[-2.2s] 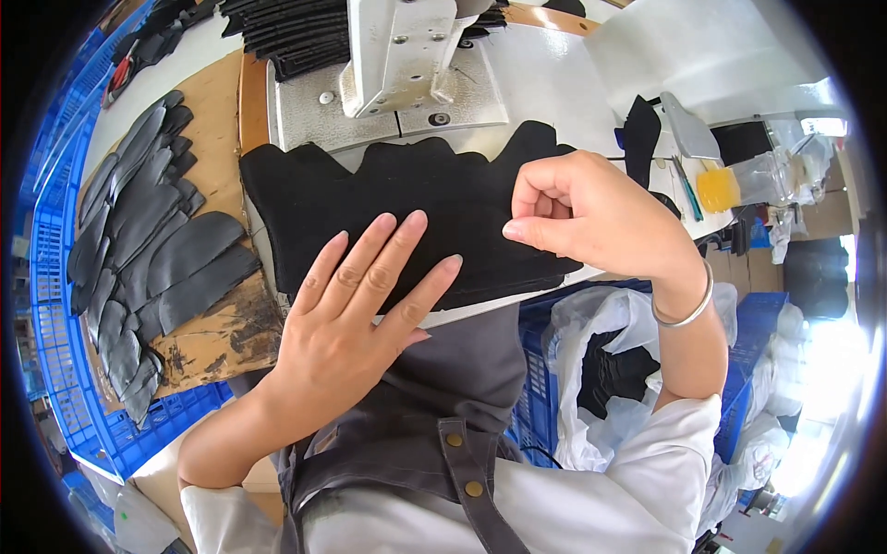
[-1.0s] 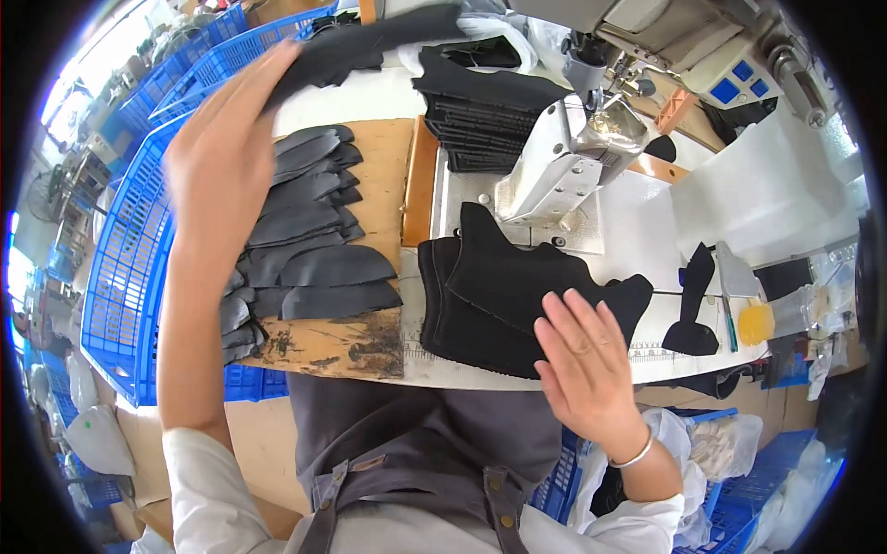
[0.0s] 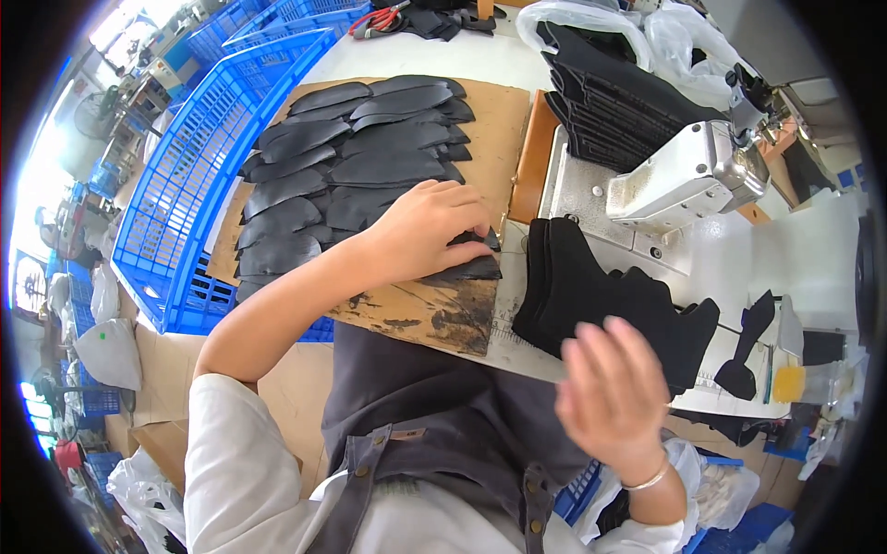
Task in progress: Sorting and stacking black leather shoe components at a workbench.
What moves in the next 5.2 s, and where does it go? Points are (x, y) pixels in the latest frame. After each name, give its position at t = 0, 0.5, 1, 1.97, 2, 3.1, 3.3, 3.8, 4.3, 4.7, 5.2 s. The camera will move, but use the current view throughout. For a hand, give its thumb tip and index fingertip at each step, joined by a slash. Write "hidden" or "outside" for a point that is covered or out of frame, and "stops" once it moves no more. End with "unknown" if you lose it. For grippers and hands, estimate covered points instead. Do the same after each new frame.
small gray-black curved leather piece: (464, 240) (456, 217) (275, 127) (637, 341) (638, 343) (636, 347) (625, 343) (624, 341) (650, 351) stops
small gray-black curved leather piece: (455, 270) (455, 270) (451, 239) (462, 236) stops
left hand: (483, 256)/(479, 232) (473, 220)/(475, 206) (261, 134)/(243, 118) (607, 347)/(581, 323) (615, 346)/(584, 321) (607, 346)/(584, 316) (596, 337)/(574, 312) (595, 334)/(575, 311) (563, 408)/(634, 346) (562, 403)/(641, 370) (569, 403)/(645, 351)
right hand: (569, 374)/(571, 342) (460, 339)/(482, 289) (495, 295)/(496, 247) (644, 367)/(659, 343) (643, 368)/(659, 344) (631, 377)/(656, 349) (629, 375)/(656, 347) (630, 375)/(658, 349) (648, 370)/(672, 359) (667, 367)/(680, 374) (663, 380)/(688, 351)

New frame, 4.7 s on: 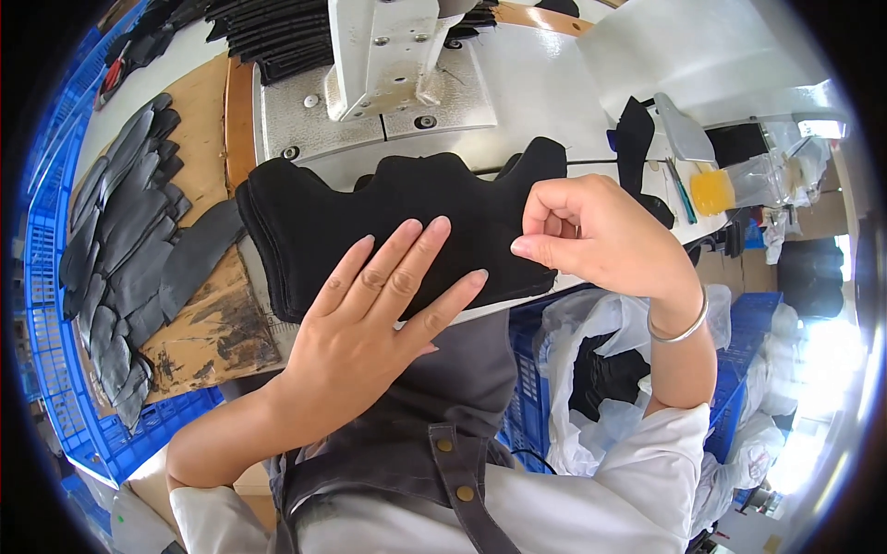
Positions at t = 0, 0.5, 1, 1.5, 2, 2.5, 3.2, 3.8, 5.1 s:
large black scalloped shoe panel: (416, 211) (416, 211) (447, 217) outside outside stops
small gray-black curved leather piece: (198, 253) (198, 253) (198, 253) (198, 253) (203, 263) (119, 260) (427, 260) (439, 258) (430, 264)
left hand: (414, 352)/(476, 275) (418, 350)/(464, 251) (334, 293)/(352, 191) unknown
right hand: (517, 249)/(544, 249) (521, 268)/(534, 219) (552, 242)/(539, 185) (442, 305)/(425, 238) (444, 294)/(426, 236) (448, 299)/(416, 223) (451, 269)/(461, 239) (461, 294)/(473, 244) (457, 293)/(477, 234)

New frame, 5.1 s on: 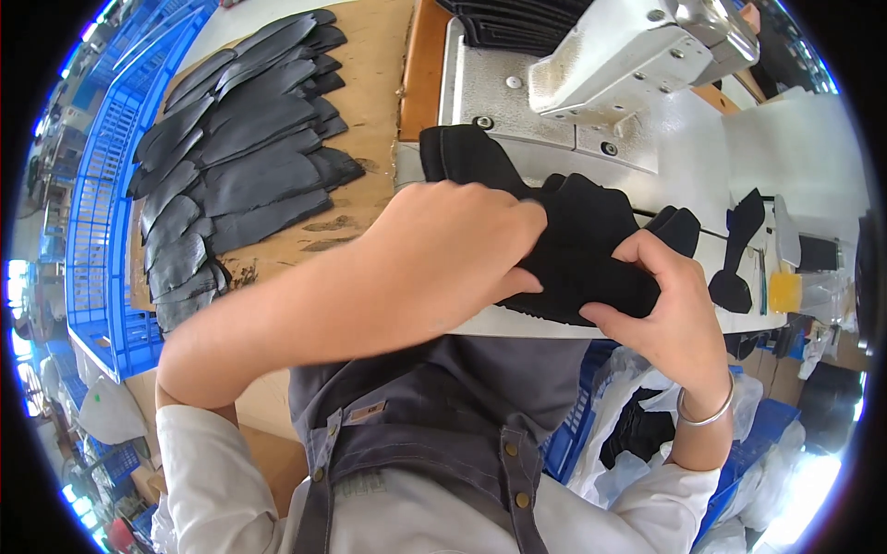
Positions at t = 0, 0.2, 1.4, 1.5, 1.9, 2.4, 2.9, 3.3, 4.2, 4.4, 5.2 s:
large black scalloped shoe panel: (575, 238) (575, 238) (575, 238) (575, 238) (601, 242) (536, 244) outside outside stops
small gray-black curved leather piece: (582, 277) (606, 278) (600, 278) hidden hidden hidden hidden hidden hidden hidden hidden
small gray-black curved leather piece: hidden hidden hidden hidden hidden hidden hidden hidden (296, 161) (285, 158) (112, 163)
left hand: (517, 285)/(499, 250) (513, 335)/(577, 258) (520, 347)/(598, 264) (501, 340)/(572, 250) (537, 293)/(577, 228) (350, 276)/(393, 183) outside outside (311, 179)/(307, 158) (305, 178)/(295, 160) (65, 159)/(76, 144)
right hand: (592, 311)/(627, 265) (589, 305)/(627, 264) (611, 330)/(625, 267) (617, 325)/(627, 266) (651, 294)/(673, 268) (630, 291)/(670, 273) (626, 296)/(644, 274) (624, 309)/(636, 287) (601, 333)/(597, 315) (571, 333)/(562, 312) (332, 224)/(307, 198)

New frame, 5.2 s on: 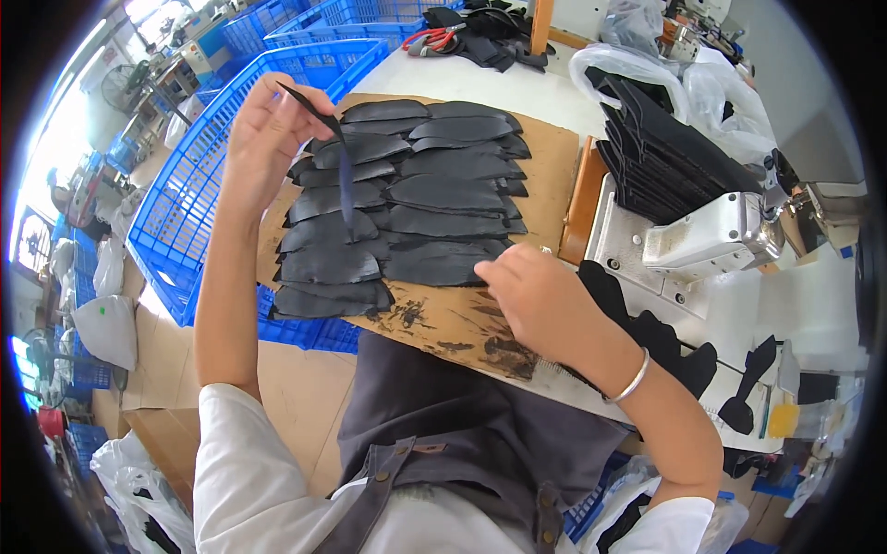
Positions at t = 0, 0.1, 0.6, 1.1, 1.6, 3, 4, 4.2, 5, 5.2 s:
small gray-black curved leather piece: (340, 145) (351, 130) (598, 326) (643, 383) (641, 382) (635, 377) (649, 387) (649, 385) hidden hidden
left hand: (293, 101)/(305, 96) (284, 111)/(313, 93) (595, 338)/(622, 288) (627, 389)/(618, 363) (626, 386)/(619, 353) (609, 365)/(591, 347) (566, 424)/(632, 383) (579, 414)/(634, 399) (567, 421)/(622, 353) (565, 412)/(595, 332)
right hand: (494, 297)/(483, 269) (493, 272)/(485, 248) (622, 383)/(617, 360) (654, 405)/(662, 390) (642, 407)/(663, 391) (628, 408)/(665, 380) (661, 404)/(675, 413) (661, 404)/(676, 409) (623, 432)/(662, 367) (648, 422)/(678, 369)

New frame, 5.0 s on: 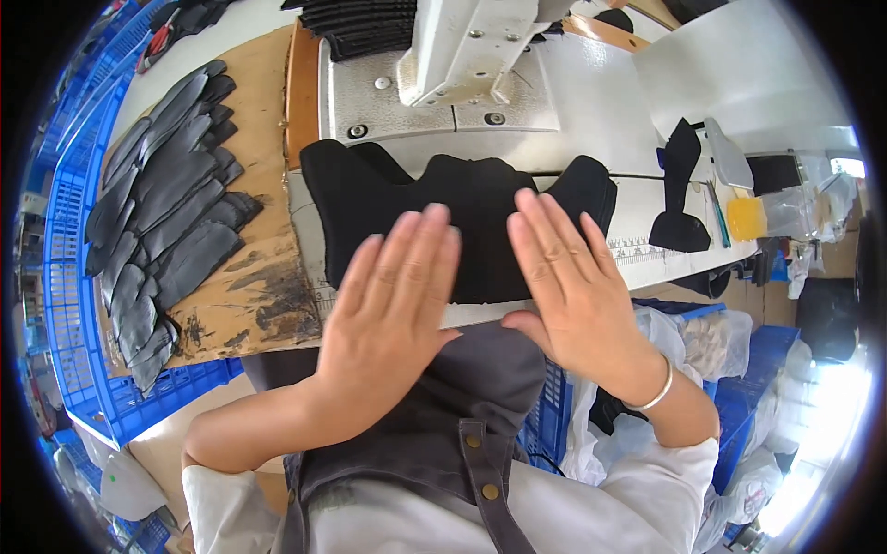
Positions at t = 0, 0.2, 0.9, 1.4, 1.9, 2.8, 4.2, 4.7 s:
large black scalloped shoe panel: (471, 229) (471, 229) (184, 43) outside outside stops
small gray-black curved leather piece: hidden hidden hidden hidden (188, 153) (315, 248) (348, 245) (571, 246)
small gray-black curved leather piece: hidden hidden hidden hidden hidden (307, 228) (266, 295) (243, 282)
left hand: (434, 342)/(438, 234) (413, 339)/(376, 230) (90, 188)/(103, 68) outside (164, 203)/(151, 215) (292, 232)/(294, 233) (230, 333)/(227, 333) (196, 334)/(164, 292)
right hand: (516, 323)/(517, 222) (547, 295)/(547, 213) (532, 287)/(538, 208) (482, 304)/(472, 229) (486, 295)/(470, 243) (335, 299)/(322, 238) (425, 230)/(419, 230) (631, 262)/(652, 237)

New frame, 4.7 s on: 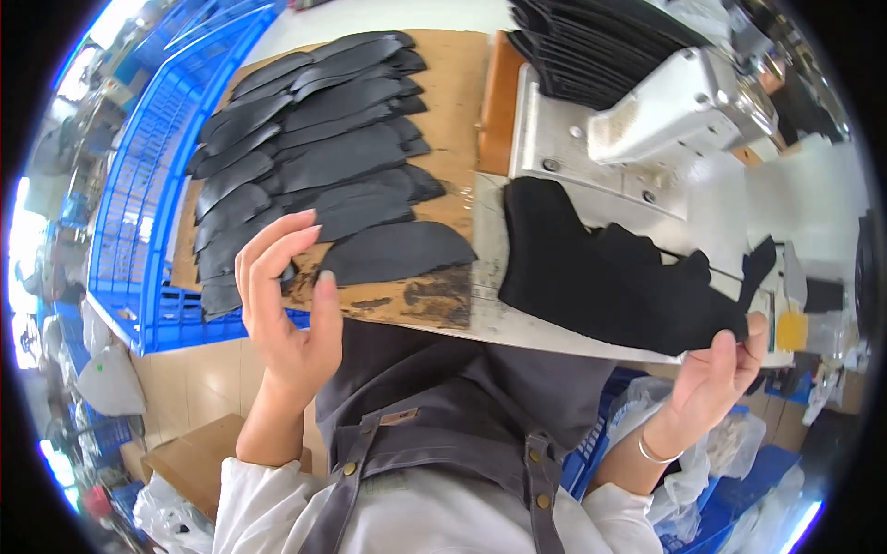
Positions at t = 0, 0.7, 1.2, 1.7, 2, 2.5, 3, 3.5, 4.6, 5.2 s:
large black scalloped shoe panel: (610, 277) (610, 277) (610, 277) (610, 277) (610, 277) (610, 277) (610, 277) (610, 277) outside outside
small gray-black curved leather piece: (679, 312) (614, 316) (613, 313) (610, 310) (608, 311) (606, 312) (637, 320) hidden hidden hidden
small gray-black curved leather piece: (395, 252) (395, 252) (395, 252) (395, 252) (395, 252) (395, 252) (395, 252) (395, 252) (395, 252) (428, 244)
left hand: (330, 285)/(320, 231) (591, 318)/(567, 289) (587, 317)/(566, 289) (568, 304)/(543, 280) (568, 304)/(543, 284) (557, 313)/(588, 264) (569, 372)/(621, 304) (546, 364)/(598, 287) outside (449, 266)/(446, 234)
right hand: (720, 333)/(732, 319) (643, 336)/(661, 341) (639, 334)/(658, 339) (639, 334)/(659, 338) (648, 332)/(662, 338) (641, 333)/(659, 337) (656, 327)/(666, 334) (659, 324)/(705, 294) (634, 340)/(649, 308) (594, 341)/(596, 315)

